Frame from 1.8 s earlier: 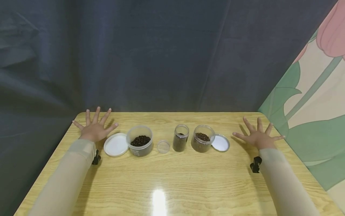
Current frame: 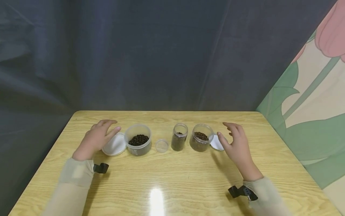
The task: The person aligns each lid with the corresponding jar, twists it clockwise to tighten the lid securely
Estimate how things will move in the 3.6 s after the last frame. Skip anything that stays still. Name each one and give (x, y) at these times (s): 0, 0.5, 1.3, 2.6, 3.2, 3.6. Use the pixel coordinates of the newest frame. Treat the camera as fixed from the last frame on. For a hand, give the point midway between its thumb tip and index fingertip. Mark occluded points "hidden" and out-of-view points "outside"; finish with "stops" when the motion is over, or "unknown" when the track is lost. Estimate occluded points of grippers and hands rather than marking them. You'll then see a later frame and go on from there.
left hand: (123, 124) (124, 127) (127, 136) (129, 142) stops
right hand: (225, 129) (210, 134) (184, 145) (159, 144) (155, 142) (149, 142)

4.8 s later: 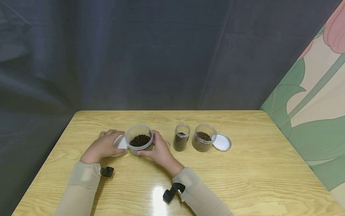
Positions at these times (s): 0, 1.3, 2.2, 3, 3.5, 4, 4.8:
large white plastic lid: (118, 143) (116, 137) (120, 128) (129, 132) (133, 133) (136, 135) (139, 139)
wide labeled jar of coffee beans: (140, 141) (140, 145) (140, 146) (141, 147) (141, 147) (141, 149) (141, 151)
left hand: (130, 142) (124, 131) (123, 123) (129, 132) (131, 135) (133, 138) (136, 142)

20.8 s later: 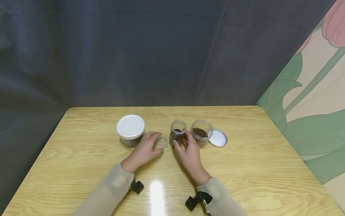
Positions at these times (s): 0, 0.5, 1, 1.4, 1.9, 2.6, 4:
small clear lid: (161, 143) (161, 143) (160, 144) (160, 144) (160, 142) (156, 129) (157, 129)
narrow clear jar of coffee beans: (177, 134) (177, 134) (178, 134) (178, 134) (177, 134) (175, 135) (168, 140)
left hand: (166, 141) (166, 142) (165, 143) (168, 142) (168, 141) (162, 128) (160, 128)
right hand: (181, 136) (181, 136) (181, 136) (182, 136) (182, 136) (180, 138) (174, 142)

